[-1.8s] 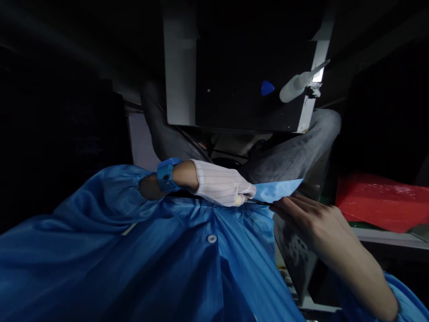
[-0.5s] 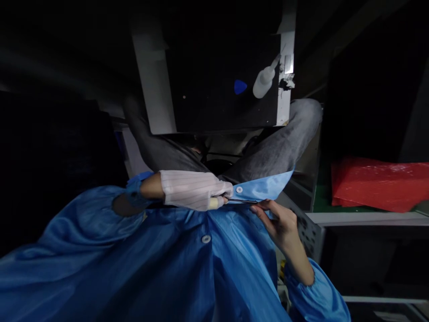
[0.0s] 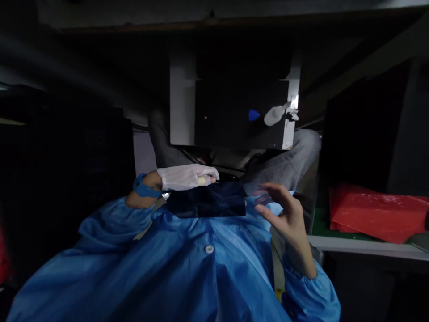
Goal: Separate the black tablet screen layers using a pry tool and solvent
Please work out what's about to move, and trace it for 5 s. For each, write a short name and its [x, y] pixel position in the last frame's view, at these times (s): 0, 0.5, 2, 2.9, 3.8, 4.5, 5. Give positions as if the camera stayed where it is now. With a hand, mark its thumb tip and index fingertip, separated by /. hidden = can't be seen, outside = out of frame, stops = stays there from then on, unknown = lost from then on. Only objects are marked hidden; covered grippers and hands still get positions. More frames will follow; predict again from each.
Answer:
black tablet screen: [208, 199] [199, 187] [200, 186] [198, 185] [196, 183] [194, 181] [202, 201]
white solvent squeeze bottle: [276, 115] [276, 114] [240, 189] [243, 198] [249, 210] [255, 213] [271, 122]
left hand: [213, 181]/[212, 186] [200, 164]/[202, 167] [204, 170]/[203, 165] [201, 169]/[200, 165] [193, 167]/[190, 163] [191, 166]/[188, 163] [209, 187]/[214, 185]
right hand: [253, 203]/[258, 187] [265, 122]/[280, 114] [238, 189]/[241, 190] [240, 197]/[245, 200] [245, 209]/[250, 209] [254, 211]/[257, 213] [264, 131]/[274, 124]

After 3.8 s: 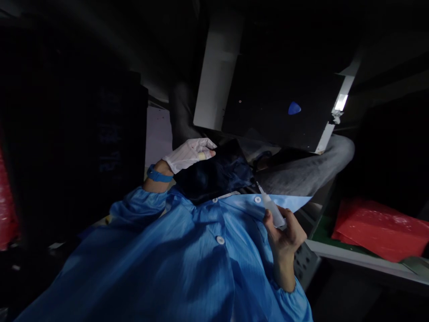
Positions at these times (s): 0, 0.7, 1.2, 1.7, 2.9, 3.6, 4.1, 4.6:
black tablet screen: [215, 173] [214, 171] [224, 193] hidden [234, 213] [225, 209] [224, 207] [224, 204]
white solvent squeeze bottle: [273, 211] [282, 216] [323, 123] [311, 123] stops
left hand: [217, 156]/[211, 151] [214, 155]/[210, 151] [237, 181]/[237, 178] unknown
right hand: [267, 209]/[269, 210] [277, 213]/[278, 215] [307, 131]/[317, 126] [305, 178]/[297, 168] [269, 218]/[269, 223] [264, 217]/[263, 226] [262, 217]/[263, 227] [258, 218]/[259, 227]

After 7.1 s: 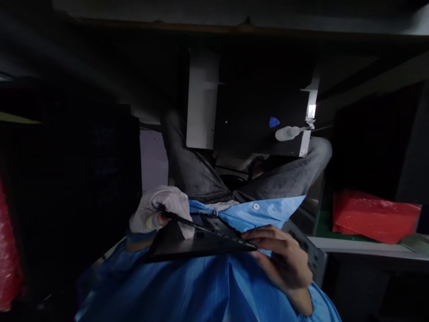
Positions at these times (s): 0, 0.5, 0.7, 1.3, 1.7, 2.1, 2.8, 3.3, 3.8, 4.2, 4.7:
black tablet screen: [200, 240] [221, 223] [223, 223] [228, 218] [228, 215] [226, 211] [222, 205] [215, 196] [210, 192] stops
white solvent squeeze bottle: [288, 133] [288, 133] [288, 133] [288, 133] [288, 133] [288, 133] [288, 133] [288, 132] [270, 164] [253, 192] [252, 191]
right hand: [251, 248]/[249, 245] [281, 220]/[285, 224] [281, 212]/[283, 211] [273, 206]/[272, 203] [278, 202]/[280, 204] [273, 194]/[275, 196] [260, 188]/[264, 188] [276, 135]/[297, 117] unknown

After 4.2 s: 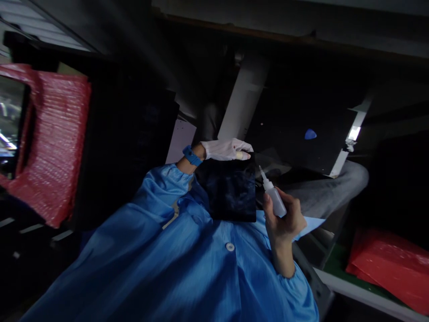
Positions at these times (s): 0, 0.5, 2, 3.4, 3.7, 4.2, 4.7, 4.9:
black tablet screen: [229, 188] [230, 188] [227, 187] [220, 182] [220, 182] [219, 181] [231, 196] [233, 200]
white solvent squeeze bottle: [274, 198] [274, 196] [266, 210] [265, 240] [265, 242] [275, 254] [345, 158] [331, 144]
left hand: [250, 158]/[247, 158] [251, 158]/[251, 158] [246, 156]/[247, 152] [224, 148]/[225, 151] [225, 148]/[224, 152] [224, 148]/[226, 150] [258, 174]/[251, 176] [267, 183]/[254, 185]
right hand: [266, 194]/[273, 192] [265, 192]/[272, 191] [259, 205]/[265, 205] [259, 235]/[261, 232] [259, 238]/[261, 234] [268, 245]/[271, 247] [331, 161]/[351, 162] [317, 147]/[337, 145]

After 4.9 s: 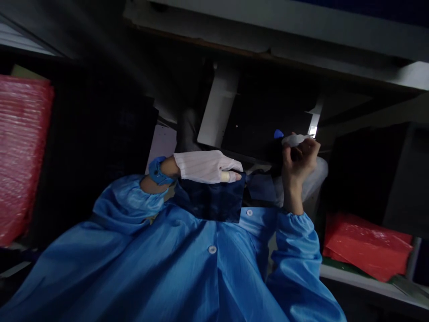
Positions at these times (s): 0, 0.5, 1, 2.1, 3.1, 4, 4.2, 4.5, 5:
left hand: [241, 177]/[232, 180] [248, 179]/[231, 184] [247, 182]/[226, 180] [249, 178]/[228, 181] [247, 173]/[226, 178] [243, 172]/[226, 176] [242, 172]/[226, 175] [238, 170]/[224, 172] [242, 167]/[224, 171]
right hand: [284, 144]/[299, 141] [250, 194]/[252, 193] [249, 192]/[250, 194] [248, 192]/[250, 198] [244, 203]/[246, 211] [242, 207]/[244, 215] [241, 208]/[245, 215] [240, 210]/[242, 218] [239, 214]/[240, 221]

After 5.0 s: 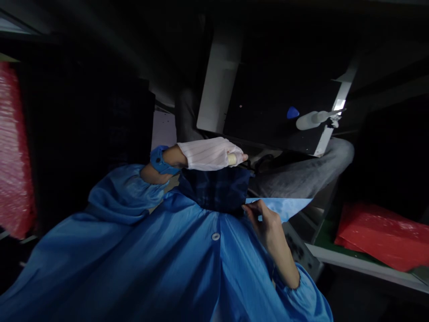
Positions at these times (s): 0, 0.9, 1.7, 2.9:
left hand: [247, 157]/[225, 161] [241, 151]/[222, 158] [233, 147]/[218, 152] [234, 150]/[221, 155]
right hand: [244, 207]/[246, 213] [244, 214]/[244, 218] [244, 215]/[243, 220] [243, 217]/[244, 225]

